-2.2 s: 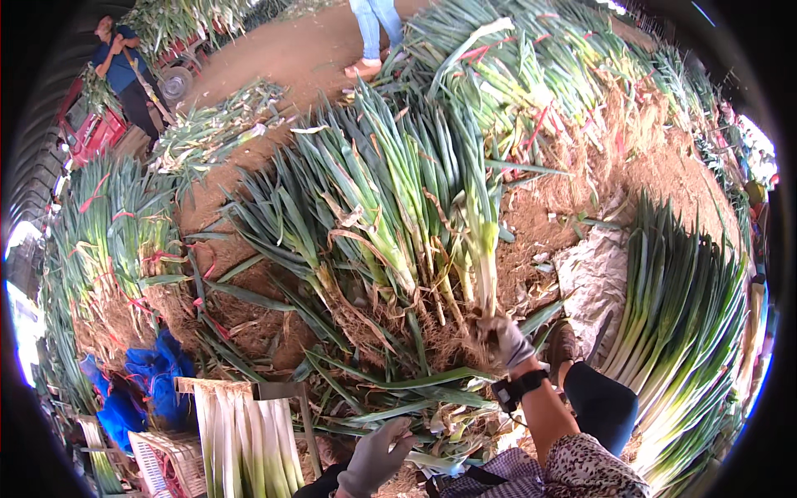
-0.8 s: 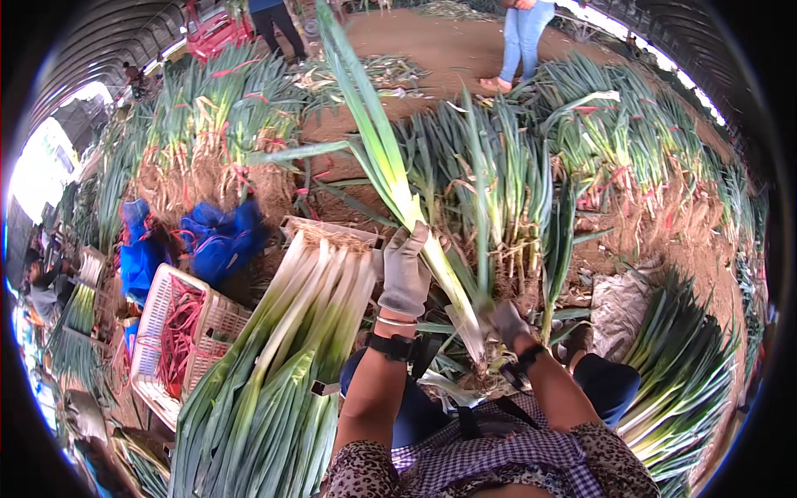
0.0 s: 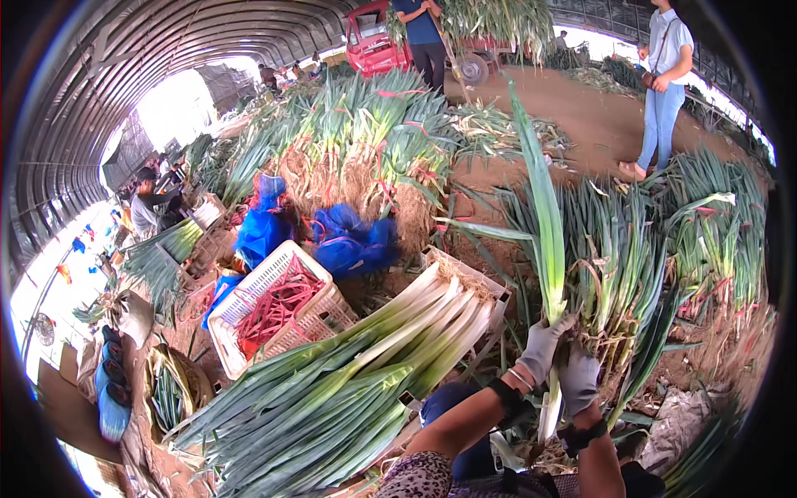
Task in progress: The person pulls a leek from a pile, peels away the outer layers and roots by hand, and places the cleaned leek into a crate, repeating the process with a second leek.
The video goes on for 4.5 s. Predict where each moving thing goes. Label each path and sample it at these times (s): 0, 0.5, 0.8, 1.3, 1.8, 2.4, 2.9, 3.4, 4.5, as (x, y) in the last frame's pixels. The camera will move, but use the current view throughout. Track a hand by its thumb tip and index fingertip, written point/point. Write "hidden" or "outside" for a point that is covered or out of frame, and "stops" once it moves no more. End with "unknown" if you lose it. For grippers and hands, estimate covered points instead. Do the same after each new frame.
long leek with white stalk: (552, 293) (555, 275) (519, 278) (509, 271) (531, 280) (526, 286) (539, 301) (545, 305) (534, 292)
outer leek leaf: hidden (578, 343) (601, 379) hidden hidden hidden hidden hidden hidden
left hand: (570, 314)/(570, 317) (562, 303)/(573, 309) (529, 286)/(547, 297) (521, 273)/(535, 286) (546, 279)/(550, 290) (540, 278)/(543, 287) (549, 284)/(545, 293) (554, 294)/(550, 297) (531, 266)/(528, 273)
right hand: (566, 344)/(569, 349) (577, 354)/(575, 354) (618, 381)/(616, 383) (594, 381)/(607, 349) (560, 351)/(572, 341) (572, 416)/(585, 386) (595, 392)/(574, 387) (581, 439)/(573, 448) (575, 383)/(576, 382)

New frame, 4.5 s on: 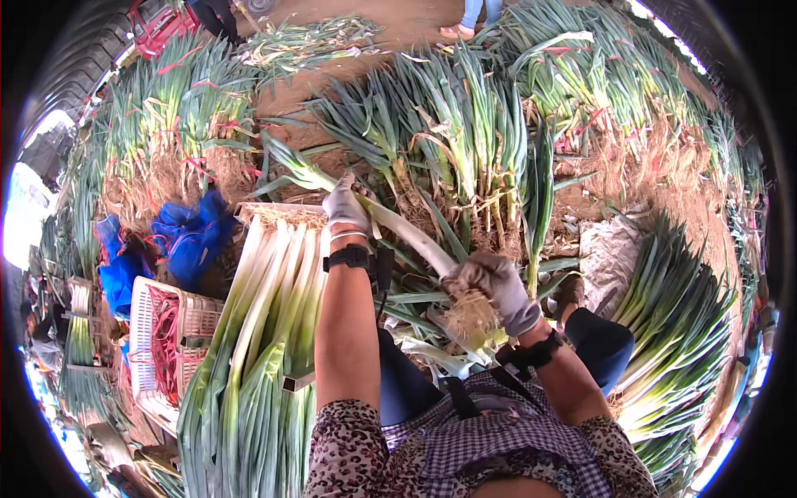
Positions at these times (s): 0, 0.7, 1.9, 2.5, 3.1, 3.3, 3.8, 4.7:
long leek with white stalk: (355, 199) (405, 213) (332, 188) (325, 183) (307, 200) (291, 207) (318, 207) (481, 103)
thin white strip of leek skin: hidden hidden hidden (411, 252) (582, 253) (601, 266) hidden hidden
left hand: (346, 170)/(346, 178) (398, 196)/(397, 200) (357, 169)/(354, 180) (323, 185)/(325, 178) (299, 195)/(298, 193) (280, 196)/(280, 194) (309, 198)/(301, 200) (453, 149)/(449, 121)
right hand: (453, 281)/(455, 277) (490, 322)/(486, 303) (420, 243)/(432, 200) (426, 240)/(434, 228) (634, 246)/(626, 254) (633, 262)/(626, 258) (609, 214)/(612, 226) (666, 205)/(624, 126)

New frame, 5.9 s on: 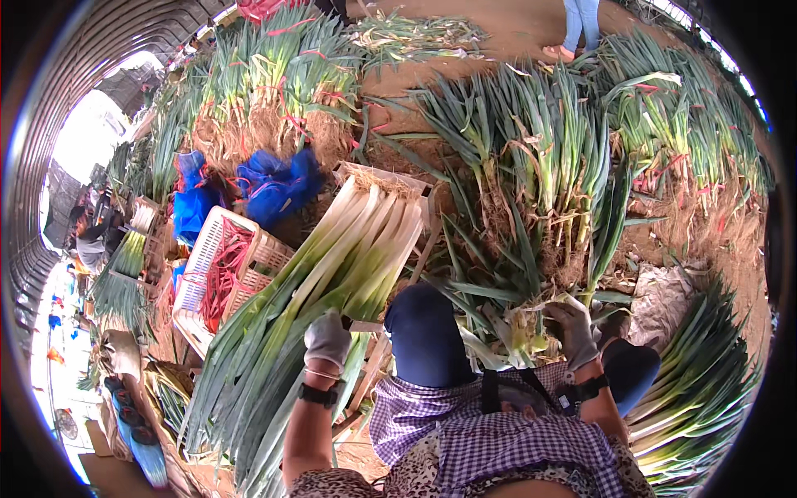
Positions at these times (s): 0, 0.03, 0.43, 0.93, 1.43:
left hand: (338, 330)/(332, 327) (340, 324)/(334, 321) (336, 335)/(329, 322) (340, 346)/(336, 330) (344, 354)/(339, 339)
right hand: (553, 308)/(548, 306) (549, 309)/(544, 306) (534, 312)/(529, 312) (438, 225)/(424, 209) (418, 217)/(421, 219)

